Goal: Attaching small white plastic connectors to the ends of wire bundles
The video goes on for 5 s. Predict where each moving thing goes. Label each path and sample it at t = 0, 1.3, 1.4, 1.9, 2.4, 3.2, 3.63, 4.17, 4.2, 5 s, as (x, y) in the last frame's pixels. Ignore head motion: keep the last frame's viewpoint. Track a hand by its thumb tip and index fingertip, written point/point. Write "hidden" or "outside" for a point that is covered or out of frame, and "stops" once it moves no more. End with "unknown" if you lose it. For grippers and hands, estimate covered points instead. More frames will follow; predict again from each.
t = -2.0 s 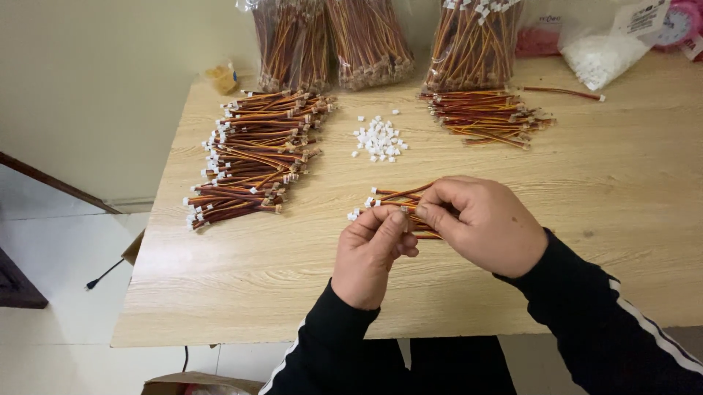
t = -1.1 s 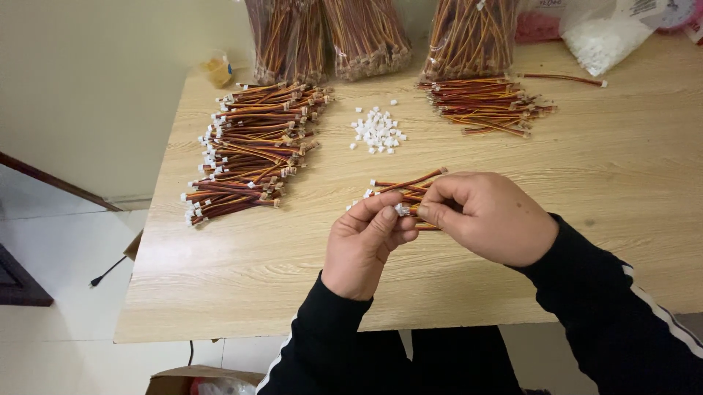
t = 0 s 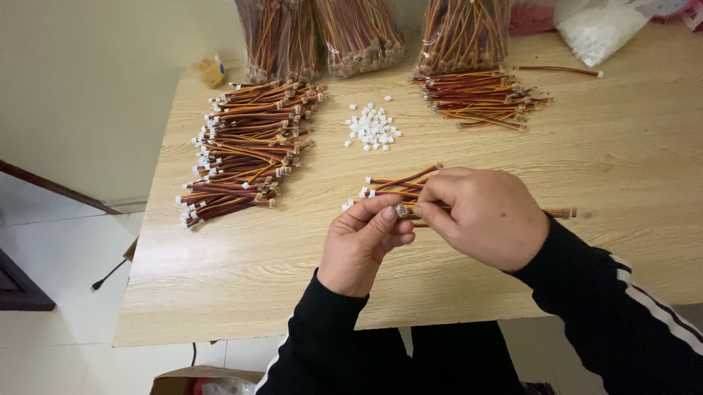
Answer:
red-orange-brown wire bundle: (478, 212) (473, 212) (474, 211) (470, 213) (461, 210) (465, 207) (470, 206) (466, 189) (466, 187) (416, 200)
small white plastic connector: (401, 210) (402, 204) (402, 204) (401, 203) (401, 205) (399, 201) (398, 200) (387, 196) (386, 196) (373, 191)
left hand: (393, 212)/(398, 199) (398, 207)/(401, 195) (398, 207)/(401, 193) (396, 206)/(400, 192) (396, 205)/(399, 192) (394, 204)/(401, 193) (393, 202)/(399, 191) (395, 198)/(398, 190) (396, 196)/(399, 189) (373, 196)/(369, 188)
right hand: (421, 205)/(432, 211) (420, 202)/(427, 210) (421, 202)/(429, 208) (418, 201)/(427, 210) (418, 206)/(420, 211) (414, 206)/(420, 209) (415, 197)/(421, 203) (408, 186)/(415, 195) (408, 184)/(417, 193) (499, 136)/(504, 138)

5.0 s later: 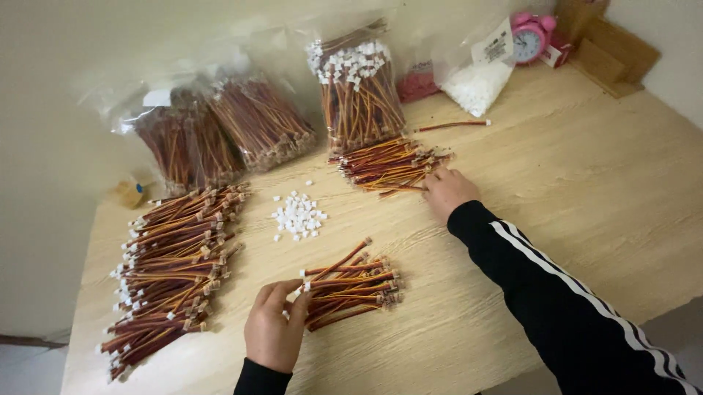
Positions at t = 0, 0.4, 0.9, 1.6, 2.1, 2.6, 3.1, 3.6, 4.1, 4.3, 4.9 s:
red-orange-brown wire bundle: (402, 191) (403, 193) (398, 206) (405, 165) (337, 312) (323, 324) (362, 290) (375, 310) (381, 312) (380, 299) (360, 247)
left hand: (307, 293)/(302, 285) (337, 292)/(337, 282) (323, 321)/(322, 307) (317, 328)/(319, 313) (344, 326)/(330, 295) (353, 318)/(357, 309) (310, 323)/(317, 321) (329, 329)/(331, 327) (331, 331)/(333, 328) (325, 317)/(328, 312) (286, 239)/(275, 229)
right hand: (422, 192)/(427, 191) (427, 200)/(432, 198) (417, 220)/(433, 223) (430, 157)/(428, 149) (358, 308)/(353, 291) (345, 314)/(344, 310) (410, 256)/(414, 253) (342, 324)/(348, 324) (338, 325)/(342, 328) (336, 313)/(337, 314) (337, 250)/(335, 255)

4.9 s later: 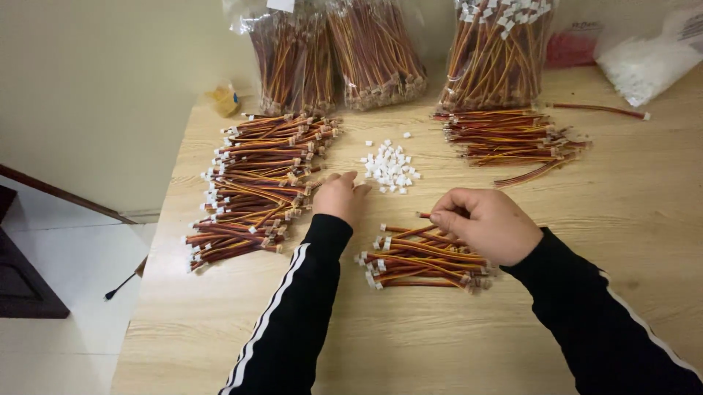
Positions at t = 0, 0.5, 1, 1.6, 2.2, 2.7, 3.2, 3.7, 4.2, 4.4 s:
red-orange-brown wire bundle: (467, 223) (479, 227) (486, 279) (495, 307) (505, 315) (515, 318) (519, 317) (527, 318) (520, 313) (524, 317)
small white plastic connector: hidden (368, 180) (421, 260) (422, 286) (421, 289) (420, 288) (422, 288) (425, 288) stops
left hand: (365, 189)/(355, 176) (370, 187)/(364, 182) (409, 261)/(420, 245) (412, 291)/(420, 269) (411, 293)/(420, 272) (411, 293)/(418, 271) (412, 294)/(419, 273) (416, 293)/(422, 273) stops
right hand: (439, 218)/(434, 223) (446, 221)/(444, 225) (452, 276)/(451, 282) (457, 307)/(454, 313) (454, 314)/(457, 317) (454, 316)/(457, 319) (457, 312)/(462, 316) (455, 308)/(467, 318) (456, 308)/(460, 309) (456, 308)/(463, 313)

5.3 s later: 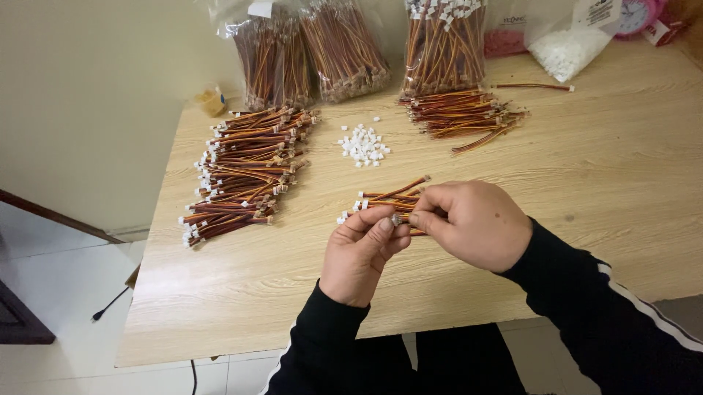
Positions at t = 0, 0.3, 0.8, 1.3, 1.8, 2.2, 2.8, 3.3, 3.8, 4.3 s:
red-orange-brown wire bundle: (467, 224) (473, 225) (464, 220) (466, 218) (456, 216) (457, 212) (410, 206) hidden hidden hidden
red-orange-brown wire bundle: (481, 142) (481, 142) (481, 142) (481, 142) (481, 142) (481, 142) (481, 142) (477, 132) (478, 120) (380, 210)
left hand: (388, 223)/(392, 211) (391, 223)/(395, 212) (393, 221)/(395, 207) (392, 222)/(396, 212) (389, 219)/(394, 208) (387, 217)/(393, 206) (372, 203)/(372, 194) (370, 204)/(370, 194) (392, 205)/(389, 184) (422, 192)/(429, 179)
right hand: (418, 218)/(423, 224) (417, 219)/(426, 226) (415, 216)/(421, 223) (412, 217)/(419, 223) (410, 218)/(415, 224) (406, 210)/(409, 217) (512, 135)/(501, 126) (513, 129)/(511, 128) (518, 126)/(515, 123) (443, 175)/(442, 184)

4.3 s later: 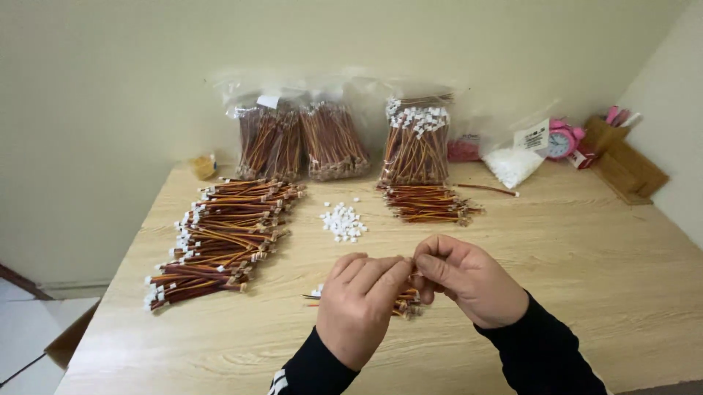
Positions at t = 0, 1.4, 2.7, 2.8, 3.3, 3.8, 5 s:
red-orange-brown wire bundle: (368, 287) (404, 265) (404, 274) (405, 276) (419, 277) (411, 277) (408, 275)
left hand: (403, 274)/(409, 263) (366, 285)/(372, 291) (368, 284)/(369, 285) (366, 284)/(368, 285) (368, 285)/(369, 283) (354, 269)/(366, 273) (364, 277)/(366, 277)
right hand: (420, 260)/(418, 268) (446, 242)/(443, 233) (394, 278)/(397, 283) (391, 277)/(395, 283) (388, 279)/(391, 285) (387, 276)/(385, 281) (379, 280)/(376, 284)

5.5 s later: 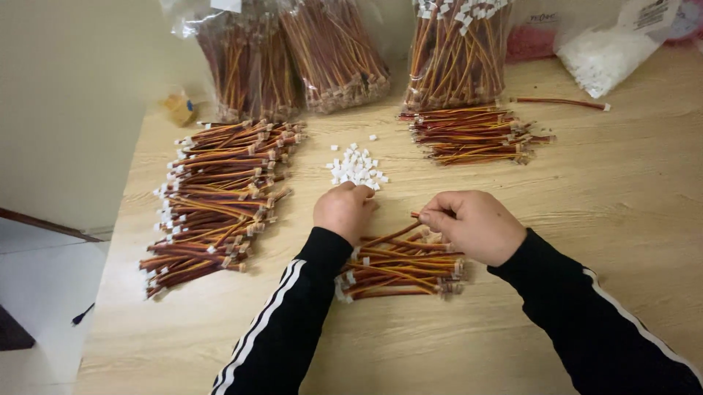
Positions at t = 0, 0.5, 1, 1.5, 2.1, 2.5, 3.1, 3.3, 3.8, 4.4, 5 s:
red-orange-brown wire bundle: (456, 222) (462, 225) (452, 284) (466, 313) (478, 324) (492, 325) (489, 322) (497, 326) (487, 320) (485, 315) (482, 305)
small white plastic connector: hidden hidden (383, 269) (392, 296) (390, 304) (392, 306) (390, 303) (390, 301) (392, 304) (391, 301) (386, 296)
left hand: (372, 204)/(370, 195) (371, 200)/(367, 193) (372, 271)/(379, 257) (386, 300)/(391, 282) (383, 311)/(387, 290) (384, 311)/(388, 291) (384, 310)/(386, 290) (384, 309)/(385, 289) (386, 311)/(389, 290) (386, 307)/(388, 285) (382, 304)/(383, 282)
right hand: (427, 218)/(426, 225) (432, 217)/(429, 225) (414, 286)/(416, 296) (421, 320)/(428, 330) (415, 325)/(426, 337) (414, 323)/(428, 329) (416, 319)/(429, 326) (415, 319)/(428, 326) (417, 315)/(421, 316) (417, 313)/(425, 316) (411, 307)/(421, 313)

